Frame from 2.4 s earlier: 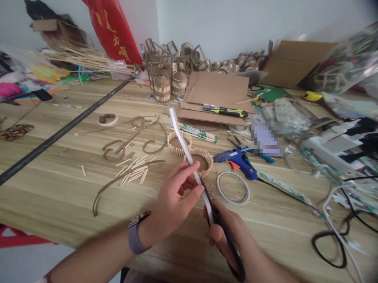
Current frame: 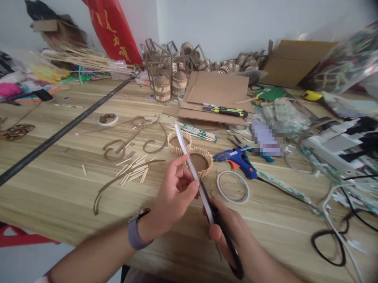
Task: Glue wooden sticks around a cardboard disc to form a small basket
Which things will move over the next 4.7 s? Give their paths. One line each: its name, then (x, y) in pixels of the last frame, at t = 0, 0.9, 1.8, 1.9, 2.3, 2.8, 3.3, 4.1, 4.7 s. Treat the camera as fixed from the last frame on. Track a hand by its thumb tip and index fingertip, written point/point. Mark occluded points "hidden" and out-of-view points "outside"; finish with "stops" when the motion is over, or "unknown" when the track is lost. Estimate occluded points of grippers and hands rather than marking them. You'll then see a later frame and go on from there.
brown strip with white tape backing: (197, 179) (198, 182) (206, 198) (206, 198) (202, 197) (206, 203) (207, 204) (206, 205) (212, 212)
left hand: (201, 181)/(190, 158) (202, 181)/(192, 159) (206, 191)/(196, 160) (206, 190)/(194, 159) (195, 173)/(189, 187) (199, 181)/(193, 193) (203, 184)/(196, 197) (198, 179)/(193, 195) (206, 187)/(201, 200)
right hand: (208, 229)/(203, 218) (203, 222)/(206, 220) (212, 232)/(204, 218) (213, 229)/(204, 216) (213, 235)/(209, 224) (214, 234)/(206, 221) (217, 234)/(202, 220) (213, 239)/(207, 223) (217, 234)/(203, 216)

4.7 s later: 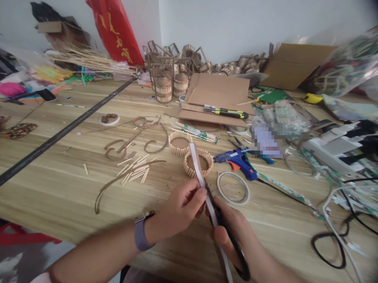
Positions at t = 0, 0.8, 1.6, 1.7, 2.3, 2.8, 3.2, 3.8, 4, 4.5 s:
black scissors: (222, 223) (221, 222) (222, 221) (222, 221) (219, 222) (222, 222) (218, 222) (223, 225) (225, 224) (264, 195)
brown strip with white tape backing: (212, 212) (213, 218) (215, 220) (216, 220) (214, 224) (217, 225) (214, 226) (218, 231) (221, 233) (210, 230)
left hand: (207, 187)/(201, 200) (201, 183)/(195, 195) (208, 190)/(205, 201) (208, 188)/(202, 201) (202, 182)/(197, 193) (206, 187)/(204, 196) (198, 178)/(192, 194) (207, 186)/(199, 200) (207, 186)/(197, 201) (192, 173)/(185, 187)
right hand: (217, 233)/(203, 216) (213, 236)/(205, 219) (217, 231)/(203, 217) (216, 229)/(204, 215) (213, 235)/(204, 218) (219, 233)/(204, 218) (214, 234)/(206, 222) (220, 233)/(206, 219) (221, 232)/(212, 221) (259, 193)/(258, 181)

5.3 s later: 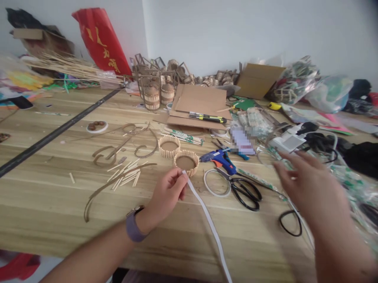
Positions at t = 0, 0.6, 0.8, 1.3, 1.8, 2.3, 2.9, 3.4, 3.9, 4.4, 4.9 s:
brown strip with white tape backing: (211, 223) (203, 187) (244, 198) (243, 199) (240, 200) (239, 200) (238, 199) (237, 197) (237, 197) (238, 196) (220, 176)
left hand: (188, 175)/(182, 186) (194, 185)/(191, 192) (193, 185)/(191, 193) (193, 184)/(193, 187) (193, 189)/(194, 189) (194, 190)/(193, 190) (193, 190)/(191, 191) (193, 193)/(191, 195) (193, 192)/(192, 195) (194, 192)/(192, 195) (186, 180)/(185, 182)
right hand: (273, 161)/(272, 155) (210, 188)/(219, 199) (196, 186)/(197, 194) (196, 185)/(198, 192) (194, 187)/(197, 195) (194, 186)/(197, 194) (201, 186)/(197, 188) (202, 187)/(199, 189) (201, 187)/(201, 187) (201, 187)/(203, 183) (227, 173)/(235, 167)

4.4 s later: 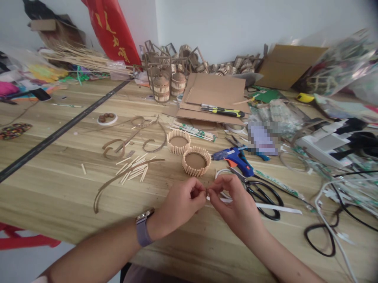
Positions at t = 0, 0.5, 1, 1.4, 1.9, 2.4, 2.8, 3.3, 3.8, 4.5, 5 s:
brown strip with white tape backing: (258, 205) (236, 179) (229, 177) (224, 179) (210, 190) (208, 194) (196, 172) (169, 155) (205, 187) (235, 209) (240, 203)
left hand: (204, 194)/(202, 197) (196, 180)/(195, 182) (191, 172)/(189, 175) (182, 162)/(178, 170) (216, 198)/(217, 184) (215, 201)/(215, 201) (198, 172)/(196, 170) (191, 164)/(188, 160) (206, 178)/(203, 179) (214, 192)/(204, 207) (218, 214)/(211, 220)
right hand: (212, 190)/(216, 185) (245, 176)/(254, 170) (243, 181)/(241, 180) (236, 187)/(230, 185) (218, 197)/(210, 196) (216, 205)/(205, 200) (248, 204)/(235, 195) unknown

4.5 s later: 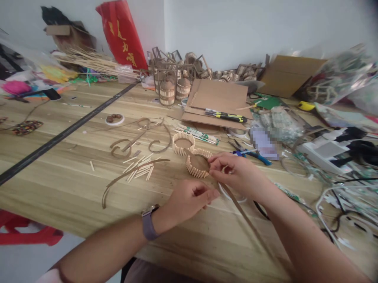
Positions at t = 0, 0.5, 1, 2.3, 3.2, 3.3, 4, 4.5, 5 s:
brown strip with white tape backing: (239, 208) (244, 203) (249, 172) (232, 206) (233, 212) (233, 212) (211, 196) (208, 195) (206, 193)
small wooden stick basket: (200, 164) (202, 164) (211, 166) (204, 169) (204, 170) (204, 170) (205, 174) stops
left hand: (220, 192)/(209, 206) (222, 214)/(215, 219) (207, 179)/(191, 157) (202, 173)/(194, 158) (201, 170)/(195, 158) (200, 168)/(195, 159) (198, 167)/(198, 159) stops
right hand: (211, 173)/(214, 179) (207, 176)/(211, 179) (244, 161)/(239, 164) (221, 204)/(232, 212) (219, 203)/(227, 213) (218, 202)/(227, 213) (211, 202)/(219, 209) (210, 199)/(215, 207) (210, 195)/(214, 203)

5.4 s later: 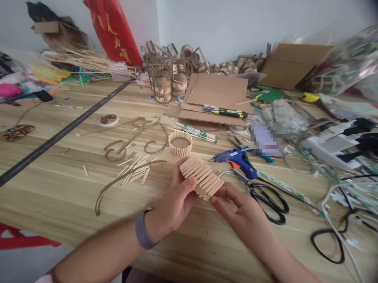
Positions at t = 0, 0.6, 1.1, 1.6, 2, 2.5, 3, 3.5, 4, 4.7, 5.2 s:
brown strip with white tape backing: (204, 195) (206, 198) (199, 198) (202, 195) (207, 188) (204, 195) (204, 202) (201, 192) (194, 188) (175, 166) (187, 175)
small wooden stick basket: (201, 177) (201, 176) (202, 180) (203, 174) (194, 165) (203, 172) (208, 178) (208, 174) (207, 177) (187, 154) (193, 158)
left hand: (195, 175)/(190, 160) (202, 185)/(189, 161) (187, 170)/(195, 161) (199, 179)/(193, 158) (190, 167)/(185, 151) (189, 168)/(200, 167) (194, 178)/(207, 172) (188, 168)/(188, 160) (217, 202)/(191, 159) (195, 170)/(176, 144) (189, 165)/(191, 154)
right hand: (210, 196)/(209, 200) (207, 196)/(197, 182) (203, 201)/(201, 190) (207, 197)/(208, 196) (212, 201)/(215, 208) (215, 197)/(217, 207) (213, 197)/(212, 202) (213, 194)/(217, 205) (210, 199)/(214, 211) (225, 196)/(222, 186) (228, 191)/(228, 196)

